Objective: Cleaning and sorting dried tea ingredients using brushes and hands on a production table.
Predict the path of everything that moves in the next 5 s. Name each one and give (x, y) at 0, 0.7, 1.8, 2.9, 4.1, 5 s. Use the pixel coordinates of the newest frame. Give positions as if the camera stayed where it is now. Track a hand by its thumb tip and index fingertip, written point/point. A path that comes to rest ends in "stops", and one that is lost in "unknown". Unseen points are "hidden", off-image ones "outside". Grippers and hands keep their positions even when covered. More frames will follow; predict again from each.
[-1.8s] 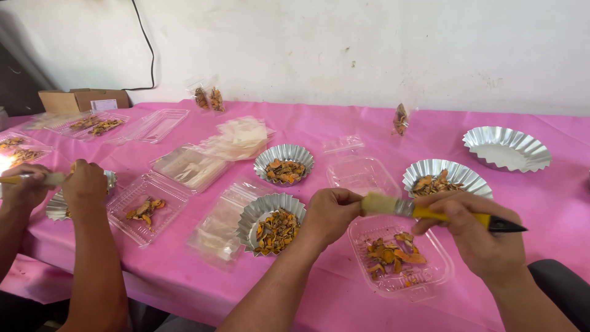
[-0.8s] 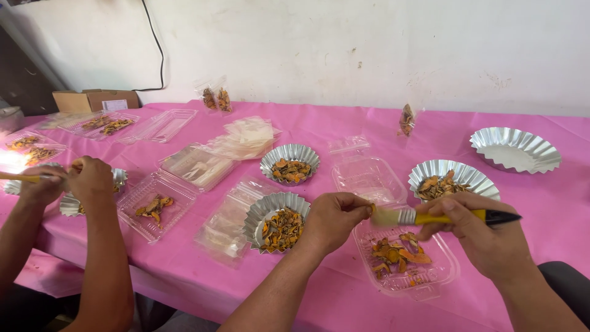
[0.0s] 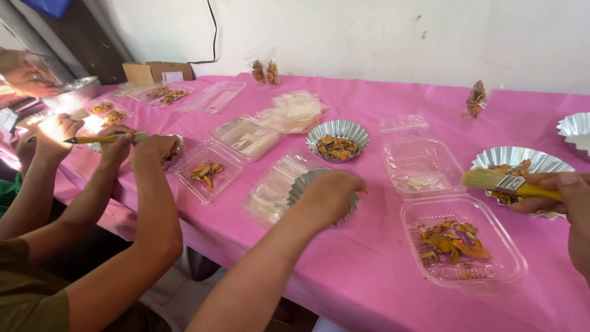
yellow-handled paintbrush: (539, 191) (528, 194) (516, 211) (562, 190) (522, 197) (501, 220)
dried orange root slice: hidden hidden (419, 188) (448, 207) hidden hidden
left hand: (340, 199)/(362, 191) (315, 182)/(315, 193) (423, 192)/(427, 187) (447, 205)/(450, 202) (313, 201)/(319, 202) (399, 208)/(410, 205)
right hand: (567, 174)/(539, 186) (545, 175)/(524, 184) (524, 217)/(495, 204) (578, 185)/(553, 176) (539, 189)/(521, 187) (502, 216)/(477, 212)

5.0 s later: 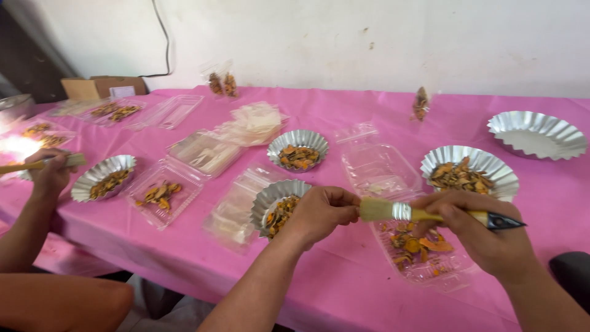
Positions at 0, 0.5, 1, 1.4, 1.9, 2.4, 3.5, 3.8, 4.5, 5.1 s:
yellow-handled paintbrush: (441, 216) (452, 209) (466, 195) (476, 191) (505, 179) (531, 172) (530, 176) (530, 178) (521, 180) (479, 179)
dried orange root slice: (358, 209) (371, 195) (375, 196) (376, 198) hidden hidden hidden hidden hidden hidden
left hand: (355, 212)/(364, 209) (367, 204)/(369, 196) (373, 205)/(373, 198) (373, 207)/(375, 201) (396, 245)/(406, 250) (411, 129)/(409, 144) (380, 136)/(388, 139) (382, 138)/(390, 141) (401, 185)/(406, 198) (267, 220)/(275, 219)
right hand: (441, 212)/(421, 211) (460, 205)/(437, 200) (480, 196)/(458, 185) (486, 187)/(464, 179) (514, 165)/(494, 167) (541, 156)/(518, 158) (535, 162)/(515, 164) (532, 162)/(514, 166) (522, 163)/(508, 175) (490, 168)/(472, 167)

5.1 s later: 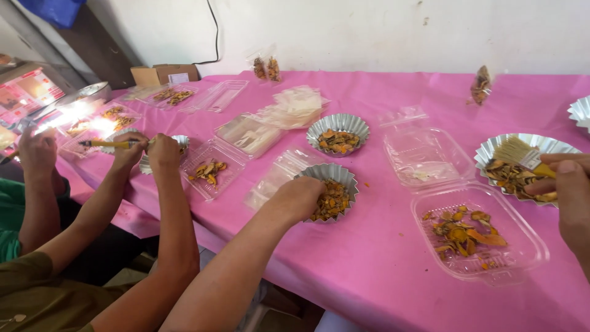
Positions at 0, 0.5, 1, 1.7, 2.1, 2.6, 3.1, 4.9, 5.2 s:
yellow-handled paintbrush: (553, 173) (557, 177) (581, 186) (526, 194) (524, 194) (530, 192) (521, 196) hidden (554, 167)
dried orange root slice: hidden hidden (446, 158) (444, 174) (449, 178) (447, 174) hidden hidden hidden
left hand: (305, 203)/(314, 203) (314, 185)/(333, 186) (442, 161)/(447, 155) (438, 174)/(447, 153) (437, 178)/(449, 158) (439, 175)/(447, 151) (437, 174)/(448, 147) (346, 193)/(359, 188) (303, 231)/(303, 225)
right hand: (570, 161)/(546, 159) (568, 163)/(546, 162) outside/(570, 169) (530, 185)/(512, 185) (522, 183)/(503, 181) (538, 190)/(518, 176) (531, 195)/(504, 196) unknown

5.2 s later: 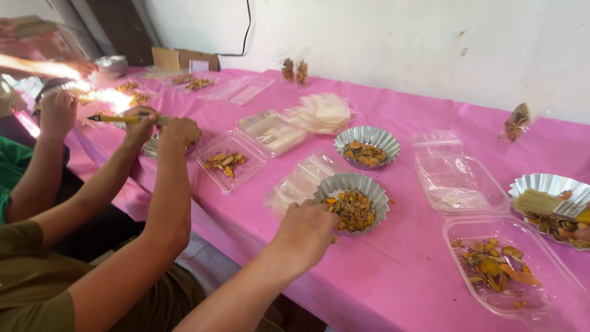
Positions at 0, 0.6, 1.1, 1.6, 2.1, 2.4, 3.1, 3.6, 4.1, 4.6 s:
yellow-handled paintbrush: (583, 214) (585, 224) (582, 221) (589, 225) outside outside outside (559, 217) (558, 217) (551, 218)
dried orange root slice: hidden hidden hidden (358, 185) (381, 184) (481, 181) (493, 186) (515, 206) (534, 214) (523, 221)
left hand: (332, 240)/(331, 234) (343, 198)/(348, 200) (352, 202)/(353, 202) (335, 184)/(342, 191) (371, 183)/(371, 189) (471, 187)/(473, 189) (484, 191)/(488, 192) (506, 206)/(515, 206) (526, 220)/(528, 215) (516, 215)/(525, 213)
right hand: (565, 213)/(558, 198) (588, 212)/(573, 212) outside/(575, 219) outside/(581, 216) outside/(580, 210) outside outside (539, 230)/(538, 205) (542, 229)/(536, 222) (537, 235)/(528, 222)

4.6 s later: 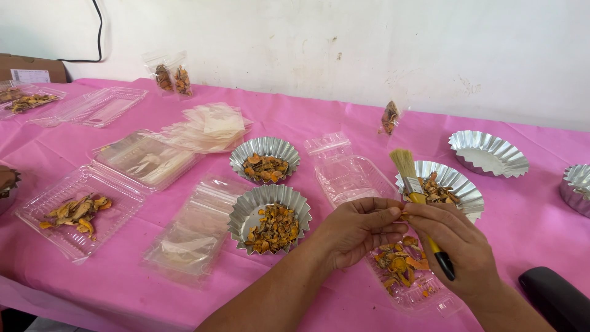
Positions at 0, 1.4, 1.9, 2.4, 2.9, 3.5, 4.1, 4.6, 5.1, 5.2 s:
yellow-handled paintbrush: (423, 212) (453, 236) (465, 228) (447, 226) (487, 210) (462, 203) (463, 213) (467, 214) (479, 209) (472, 213)
dried orange root slice: (404, 217) (375, 195) (377, 199) (372, 197) (388, 204) hidden hidden hidden hidden hidden
left hand: (397, 211)/(403, 207) (369, 195)/(373, 183) (370, 195)/(374, 183) (366, 196)/(373, 183) (382, 201)/(389, 188) (390, 253)/(426, 240) (261, 223)/(266, 220) (287, 194)/(295, 187) (370, 190)/(371, 187) (371, 195)/(372, 190)
right hand: (416, 229)/(407, 219) (454, 234)/(438, 228) (470, 236)/(460, 214) (451, 231)/(435, 220) (492, 208)/(480, 199) (472, 203)/(453, 191) (461, 212)/(447, 198) (469, 210)/(450, 200) (491, 210)/(472, 196) (485, 211)/(465, 198)

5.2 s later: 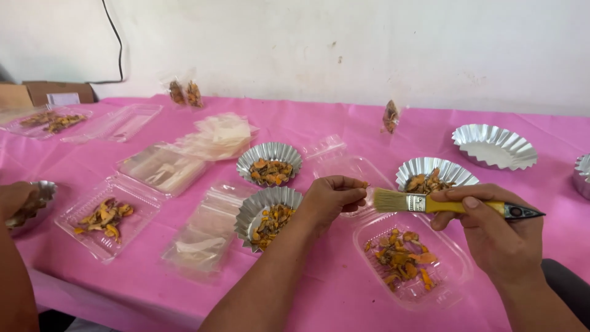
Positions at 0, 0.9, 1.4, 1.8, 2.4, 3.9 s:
yellow-handled paintbrush: (455, 207) (453, 201) (485, 181) (476, 177) (458, 180) (458, 191)
dried orange root slice: (364, 185) (374, 199) hidden hidden hidden hidden
left hand: (364, 193)/(367, 188) (371, 201)/(373, 196) (378, 209)/(380, 204) (380, 235)/(402, 230) (267, 210)/(267, 214) (259, 202)/(270, 206)
right hand: (468, 204)/(448, 192) (468, 195)/(449, 191) (513, 173)/(492, 177) (483, 190)/(480, 170) (480, 184)/(464, 169) (477, 181)/(461, 182)

